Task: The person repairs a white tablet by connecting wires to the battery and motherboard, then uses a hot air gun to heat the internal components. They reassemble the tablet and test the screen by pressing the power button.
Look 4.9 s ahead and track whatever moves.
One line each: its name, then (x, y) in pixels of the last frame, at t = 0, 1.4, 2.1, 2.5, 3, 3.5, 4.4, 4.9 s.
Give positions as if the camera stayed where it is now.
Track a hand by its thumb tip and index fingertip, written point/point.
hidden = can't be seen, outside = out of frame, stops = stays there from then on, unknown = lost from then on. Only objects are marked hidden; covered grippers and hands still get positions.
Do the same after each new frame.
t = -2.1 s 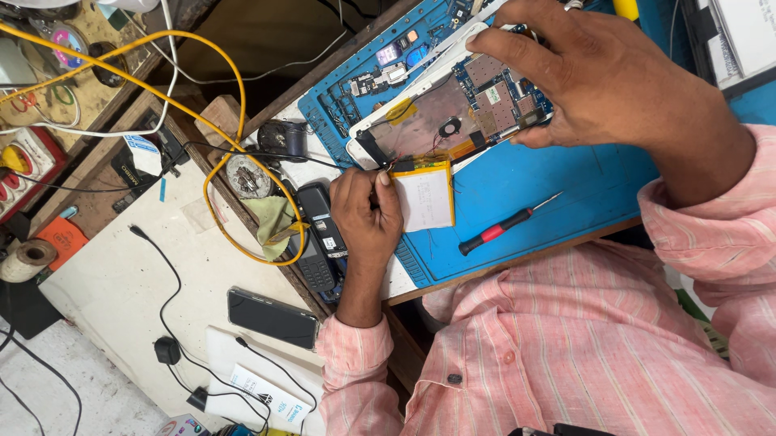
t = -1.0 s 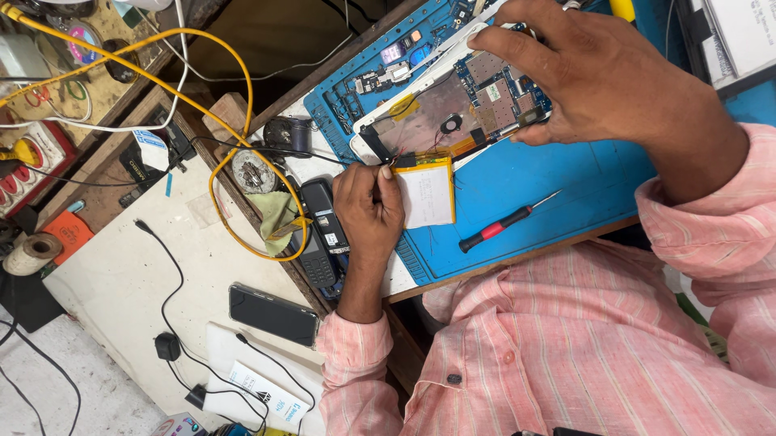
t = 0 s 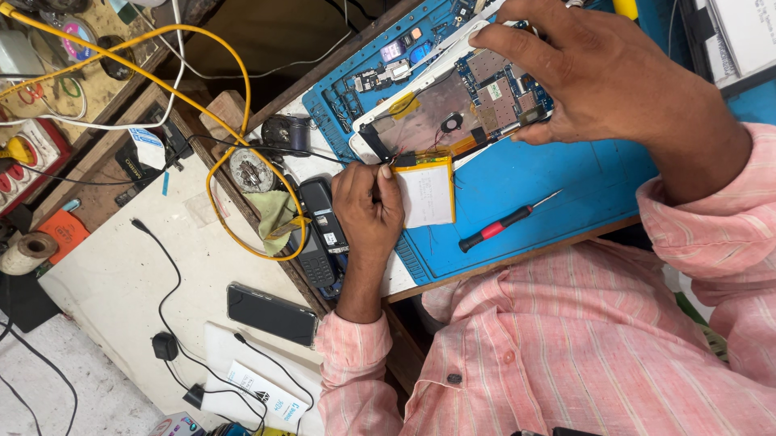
perforated metal shield plate: (496, 102) (510, 111) (509, 112) (509, 112) (507, 114) (503, 110) (549, 56) (577, 23)
right hand: (523, 135)/(483, 35) (529, 139)/(509, 79) stops

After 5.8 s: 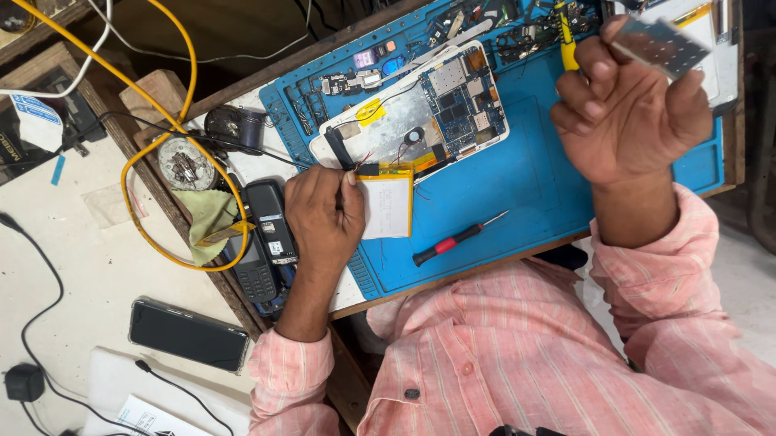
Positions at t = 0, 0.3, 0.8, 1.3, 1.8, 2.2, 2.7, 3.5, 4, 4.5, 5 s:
perforated metal shield plate: (658, 47) (646, 45) (653, 43) (504, 118) (521, 144) (500, 122) (467, 105) stops
white battery with yellow tape edges: (384, 205) (385, 204) (388, 202) (392, 198) (392, 198) (392, 198) (394, 197) stops
left hand: (352, 172)/(346, 186) (354, 174)/(347, 186) (355, 171)/(349, 185) (363, 166)/(356, 177) (363, 166)/(356, 177) stops
right hand: (687, 85)/(606, 44) (695, 65)/(601, 61) (695, 65)/(603, 59) (523, 149)/(522, 86) (540, 163)/(528, 113) (522, 143)/(510, 88) (490, 126)/(466, 74) (488, 128)/(467, 78) (489, 129)/(468, 77) (490, 129)/(470, 74) (490, 127)/(470, 70)

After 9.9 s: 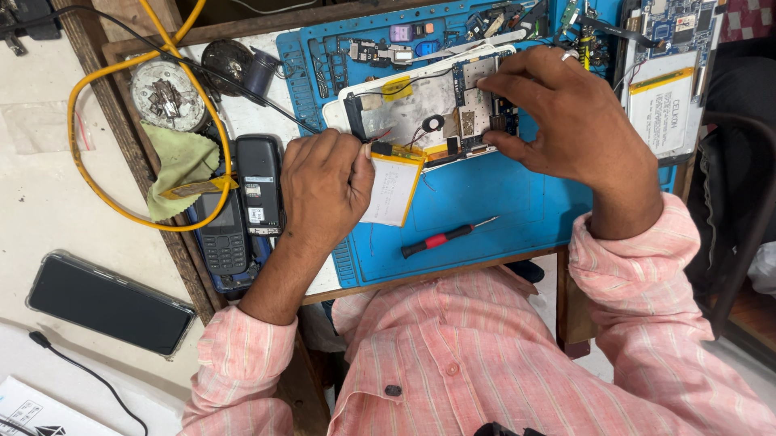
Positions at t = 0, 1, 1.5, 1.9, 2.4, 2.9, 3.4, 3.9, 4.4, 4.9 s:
right hand: (493, 141)/(487, 83) (493, 142)/(486, 82) (494, 142)/(495, 99) (505, 139)/(483, 122) (498, 141)/(470, 121) (504, 137)/(469, 116) (514, 126)/(490, 99) (483, 129)/(489, 98) (476, 133)/(489, 97) (470, 137)/(489, 97)

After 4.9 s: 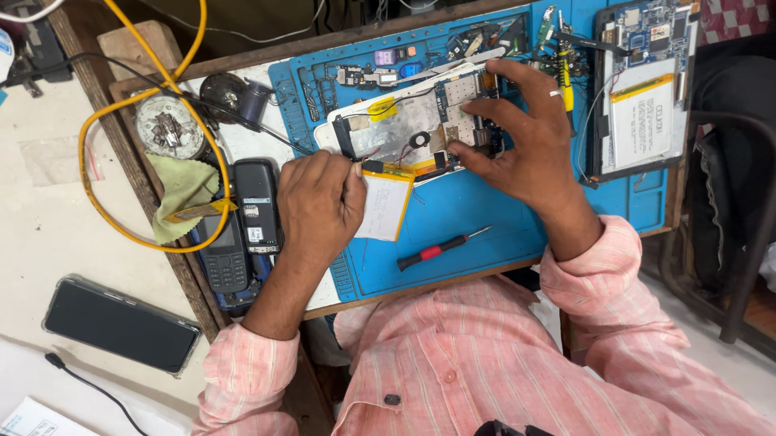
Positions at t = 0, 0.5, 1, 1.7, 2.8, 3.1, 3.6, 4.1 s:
opened white tablet: (417, 125) (417, 125) (417, 126) (416, 130) (408, 127) (405, 134) (403, 150) (404, 151)
white battery with yellow tape edges: (383, 206) (383, 207) (384, 207) (384, 211) (373, 207) (363, 212) (348, 218) (344, 216)
left hand: (358, 168)/(348, 175) (358, 168)/(349, 178) (358, 169)/(349, 179) (359, 176)/(350, 183) (347, 170)/(339, 180) (336, 169)/(330, 175) (326, 166)/(321, 175) (321, 164)/(316, 176)
right hand: (457, 147)/(472, 108) (451, 133)/(475, 104) (476, 111)/(491, 94) (472, 118)/(492, 70) (482, 120)/(488, 70) (483, 150)/(482, 90) (474, 198)/(468, 141) (468, 202)/(460, 158)

